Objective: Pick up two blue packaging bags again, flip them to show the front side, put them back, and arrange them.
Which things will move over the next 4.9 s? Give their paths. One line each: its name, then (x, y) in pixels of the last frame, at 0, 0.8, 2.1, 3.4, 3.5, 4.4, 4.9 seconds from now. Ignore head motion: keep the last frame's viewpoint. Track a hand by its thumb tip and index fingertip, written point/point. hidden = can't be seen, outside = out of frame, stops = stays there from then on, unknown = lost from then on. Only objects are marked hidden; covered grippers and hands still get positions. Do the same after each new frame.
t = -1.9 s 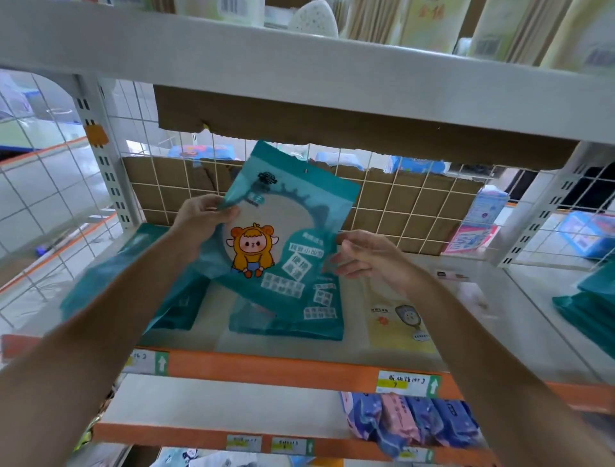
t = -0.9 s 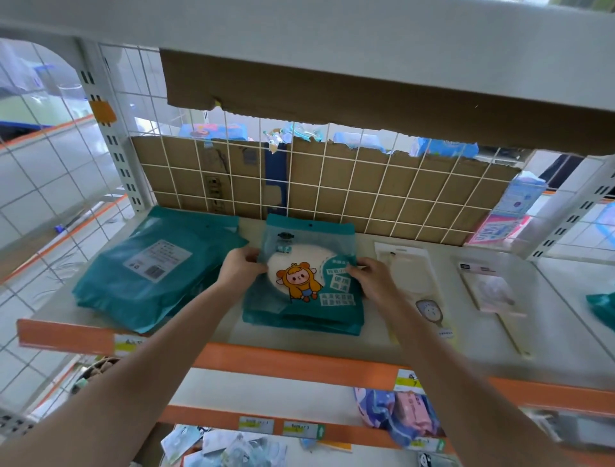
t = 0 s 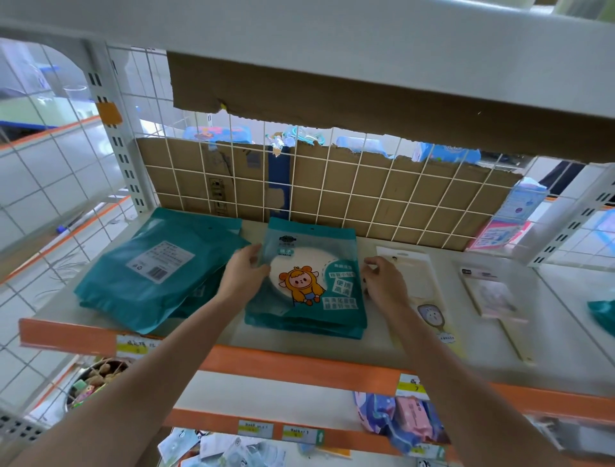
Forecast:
teal cartoon packaging bag: (159, 265) (141, 273) (140, 190) (172, 256) (173, 255) (186, 259) (195, 257)
left hand: (268, 262)/(260, 239) (207, 279)/(205, 256) (117, 166)/(132, 138) (121, 263)/(133, 236) (125, 262)/(135, 237) (127, 309)/(142, 245) (133, 307)/(142, 248)
right hand: (364, 262)/(364, 257) (309, 267)/(311, 231) (227, 212)/(252, 186) (211, 238)/(227, 229) (211, 239)/(227, 232) (195, 259)/(221, 242) (194, 262)/(223, 244)

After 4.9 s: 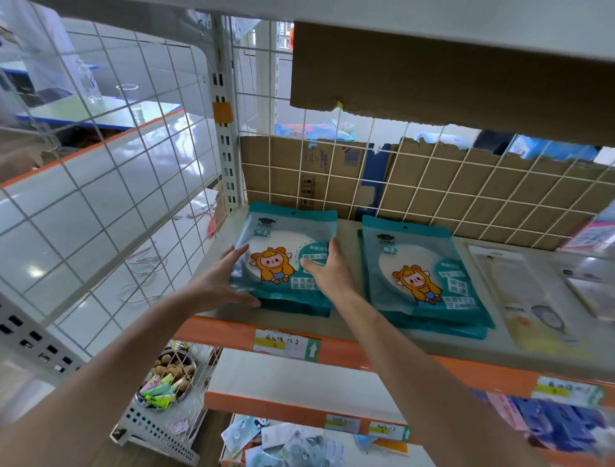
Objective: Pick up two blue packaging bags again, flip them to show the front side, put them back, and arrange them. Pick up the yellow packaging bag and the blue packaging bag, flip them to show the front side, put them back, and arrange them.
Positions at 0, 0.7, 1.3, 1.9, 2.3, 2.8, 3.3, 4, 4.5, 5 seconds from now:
teal cartoon packaging bag: (284, 254) (287, 254) (305, 245) stops
left hand: (257, 302)/(253, 245) (289, 263)/(282, 230) (332, 256)/(330, 220) (570, 304)/(566, 262) outside outside outside outside outside outside
right hand: (302, 259)/(323, 242) (309, 254)/(322, 229) (400, 276)/(406, 248) outside outside outside outside outside outside outside

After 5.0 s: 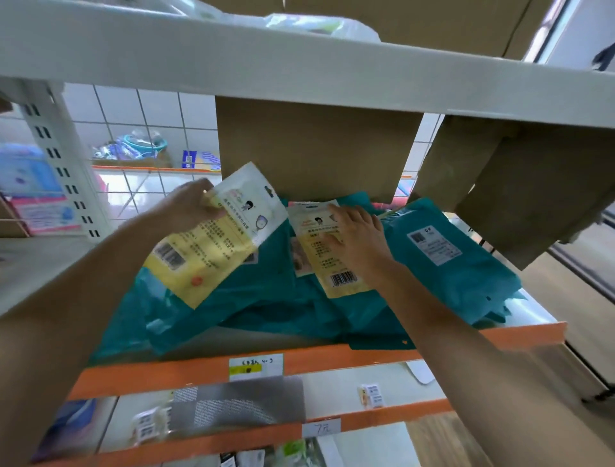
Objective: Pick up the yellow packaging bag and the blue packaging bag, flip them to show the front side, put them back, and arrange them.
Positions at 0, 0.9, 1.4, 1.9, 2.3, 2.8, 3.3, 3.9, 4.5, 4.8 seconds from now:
yellow and white mirror packet: (217, 234) (303, 199) (309, 202) (307, 203) (294, 197) (242, 206) (120, 255) outside outside outside
teal cartoon packaging bag: (447, 258) (438, 262) (436, 262) (438, 263) (454, 241) (429, 201) (356, 211) (168, 235) outside outside
left hand: (224, 211)/(212, 200) (308, 182)/(308, 179) (313, 184)/(316, 185) (311, 186)/(314, 184) (299, 178)/(298, 177) (248, 183)/(250, 183) (127, 219)/(133, 191) outside outside outside
right hand: (322, 230)/(330, 200) (437, 244)/(461, 250) (435, 242)/(459, 246) (441, 245)/(455, 242) (458, 212)/(455, 203) (431, 175)/(436, 166) (339, 167)/(344, 159) (132, 185)/(132, 170) outside outside

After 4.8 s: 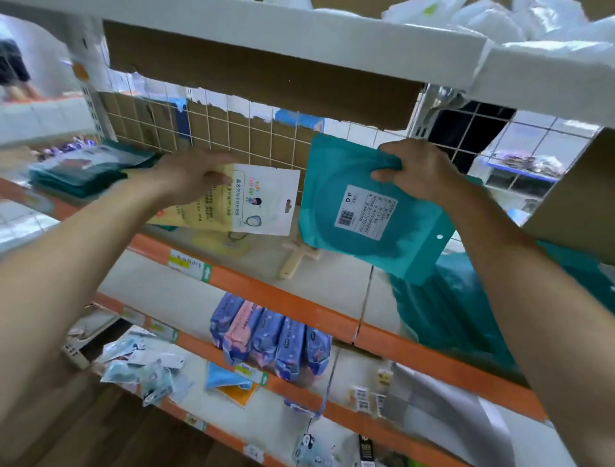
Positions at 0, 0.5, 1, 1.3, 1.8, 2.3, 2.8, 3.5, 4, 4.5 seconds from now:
yellow and white mirror packet: (223, 199) (155, 155) (46, 123) (15, 116) (92, 136) (190, 193) (221, 219) (151, 185) stops
teal cartoon packaging bag: (380, 207) (310, 182) (230, 167) (206, 160) (243, 155) (292, 189) (297, 192) (202, 158) (154, 145) (161, 139)
left hand: (228, 171)/(243, 162) (171, 141)/(179, 138) (96, 120)/(112, 114) (75, 117)/(89, 117) (135, 133)/(146, 130) (217, 181)/(224, 182) (231, 208)/(237, 211) (174, 149)/(186, 140) (123, 129)/(140, 127) (140, 137)/(143, 142)
right hand: (371, 171)/(374, 167) (295, 150)/(297, 138) (218, 132)/(229, 128) (196, 128)/(206, 127) (237, 121)/(245, 120) (294, 153)/(307, 151) (300, 157)/(311, 152) (209, 130)/(203, 125) (181, 128)/(195, 110) (167, 158)/(181, 140)

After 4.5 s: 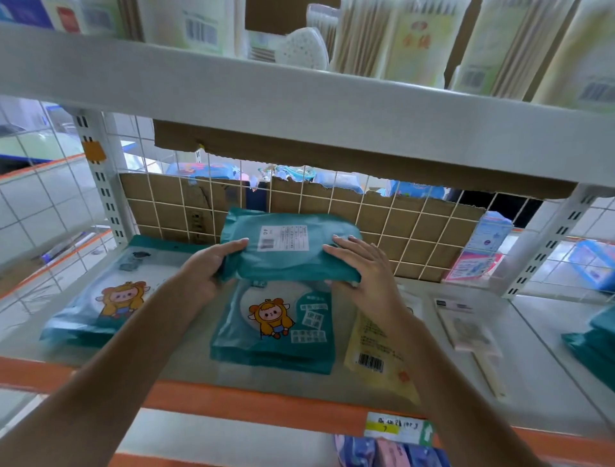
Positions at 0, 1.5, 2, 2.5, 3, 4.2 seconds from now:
yellow and white mirror packet: (382, 349) (382, 349) (382, 349) (382, 349) (382, 349) (393, 337)
teal cartoon packaging bag: (290, 246) (288, 238) (280, 284) (275, 303) (277, 302) (289, 307)
left hand: (251, 245)/(250, 249) (248, 245)/(245, 233) (255, 284)/(244, 269) (253, 302)/(231, 274) (251, 300)/(235, 275) (331, 309)/(325, 280)
right hand: (325, 278)/(324, 245) (353, 244)/(373, 217) (318, 281)/(326, 266) (315, 294)/(323, 285) (318, 295)/(325, 289) (406, 319)/(415, 329)

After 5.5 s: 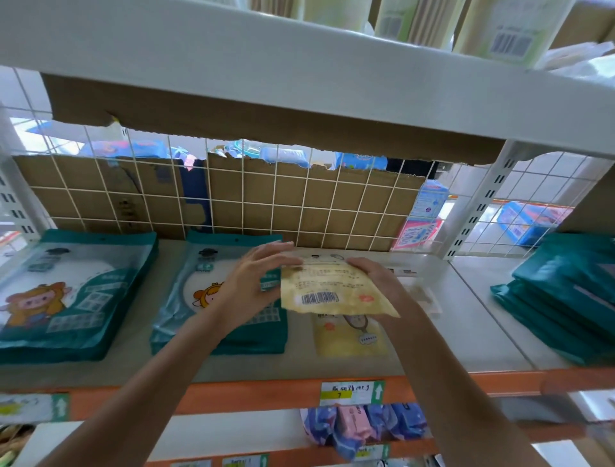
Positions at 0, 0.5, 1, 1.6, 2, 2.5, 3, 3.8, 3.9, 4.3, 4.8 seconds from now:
yellow and white mirror packet: (332, 285) (313, 228) (366, 235) (312, 257) (322, 301) (361, 296) (346, 303) (344, 302) (344, 303) (347, 303) (351, 308)
left hand: (292, 292)/(304, 255) (289, 226)/(292, 231) (282, 240)/(279, 236) (265, 223)/(268, 220) (308, 236)/(314, 211) (289, 272)/(281, 247) (282, 278)/(276, 256) (290, 276)/(288, 251) (314, 291)/(318, 263) (360, 355)/(350, 304) (356, 350)/(351, 308)
right hand: (349, 257)/(353, 261) (328, 260)/(326, 246) (370, 246)/(380, 234) (397, 257)/(394, 247) (331, 302)/(331, 261) (368, 295)/(372, 277) (354, 298)/(361, 284) (355, 297)/(368, 281) (355, 300)/(365, 281) (365, 312)/(364, 287) (363, 312)/(362, 287)

